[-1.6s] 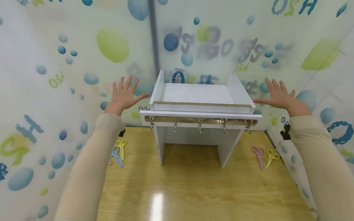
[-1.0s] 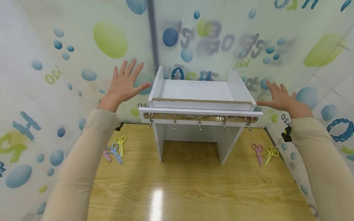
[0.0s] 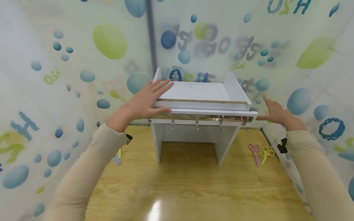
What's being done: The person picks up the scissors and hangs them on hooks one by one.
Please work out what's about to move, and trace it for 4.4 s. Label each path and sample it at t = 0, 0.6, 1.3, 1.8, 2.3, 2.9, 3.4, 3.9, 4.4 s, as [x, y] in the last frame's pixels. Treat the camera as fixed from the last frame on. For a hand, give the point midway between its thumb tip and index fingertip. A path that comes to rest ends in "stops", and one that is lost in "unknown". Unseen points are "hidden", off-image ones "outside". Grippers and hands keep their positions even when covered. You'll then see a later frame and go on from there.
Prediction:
right hand: [258, 107] [252, 115] [256, 131] [262, 140] [267, 149] [267, 158] [262, 162] [261, 163] [263, 165]

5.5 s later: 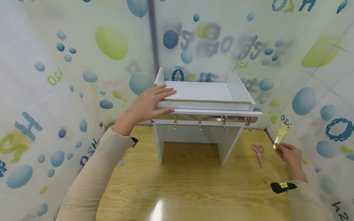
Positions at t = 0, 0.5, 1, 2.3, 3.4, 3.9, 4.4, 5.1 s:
yellow scissors: [282, 133] [285, 121] [280, 115] [252, 138] [243, 139] [243, 136] stops
right hand: [273, 144] [277, 134] [273, 134] [250, 154] [243, 155] [251, 153] [258, 157] [258, 164]

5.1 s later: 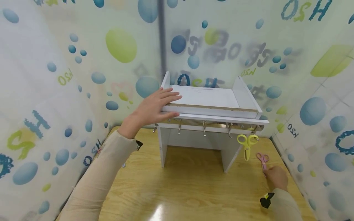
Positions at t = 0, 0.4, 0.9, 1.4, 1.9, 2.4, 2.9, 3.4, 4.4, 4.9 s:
pink scissors: [263, 162] [264, 164] [272, 153] [282, 139] [283, 130] [243, 144] [227, 147] [227, 145] [224, 142] [224, 142]
left hand: [177, 106] [176, 106] [176, 106] [177, 106] [177, 106] [177, 105] [177, 106] [176, 106] [175, 105] [145, 101]

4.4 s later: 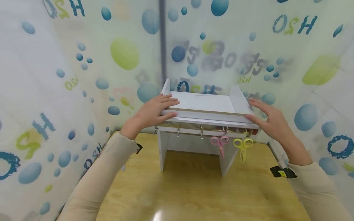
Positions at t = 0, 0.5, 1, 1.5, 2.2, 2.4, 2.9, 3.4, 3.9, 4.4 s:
yellow scissors: hidden [125, 150] [125, 150] [125, 150] [128, 149] [132, 148] [135, 140] [132, 113] [136, 97] [170, 113]
left hand: [174, 109] [147, 105] [128, 129] [121, 155] [122, 161] [123, 161] [128, 154] [128, 128] [133, 116] [164, 136]

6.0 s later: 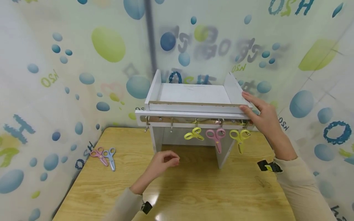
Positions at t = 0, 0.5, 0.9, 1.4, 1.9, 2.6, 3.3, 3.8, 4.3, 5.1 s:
blue scissors: [111, 158] [111, 158] [111, 158] [111, 157] [115, 157] [124, 157] [127, 154] [123, 125] [133, 115] [166, 140]
left hand: [176, 160] [138, 155] [110, 159] [109, 166] [111, 167] [118, 169] [123, 161] [122, 135] [135, 134] [164, 154]

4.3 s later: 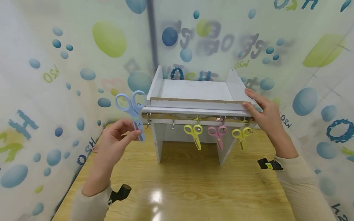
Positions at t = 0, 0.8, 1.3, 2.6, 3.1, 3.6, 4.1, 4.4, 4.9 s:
blue scissors: [135, 112] [168, 137] [169, 138] [172, 134] stops
pink scissors: [95, 149] [95, 149] [95, 149] [95, 149] [102, 150] [111, 147] [112, 145] [117, 126] [127, 116]
left hand: [137, 130] [165, 151] [166, 152] [108, 151] [103, 158] [104, 160] [109, 154] [117, 137] [127, 133]

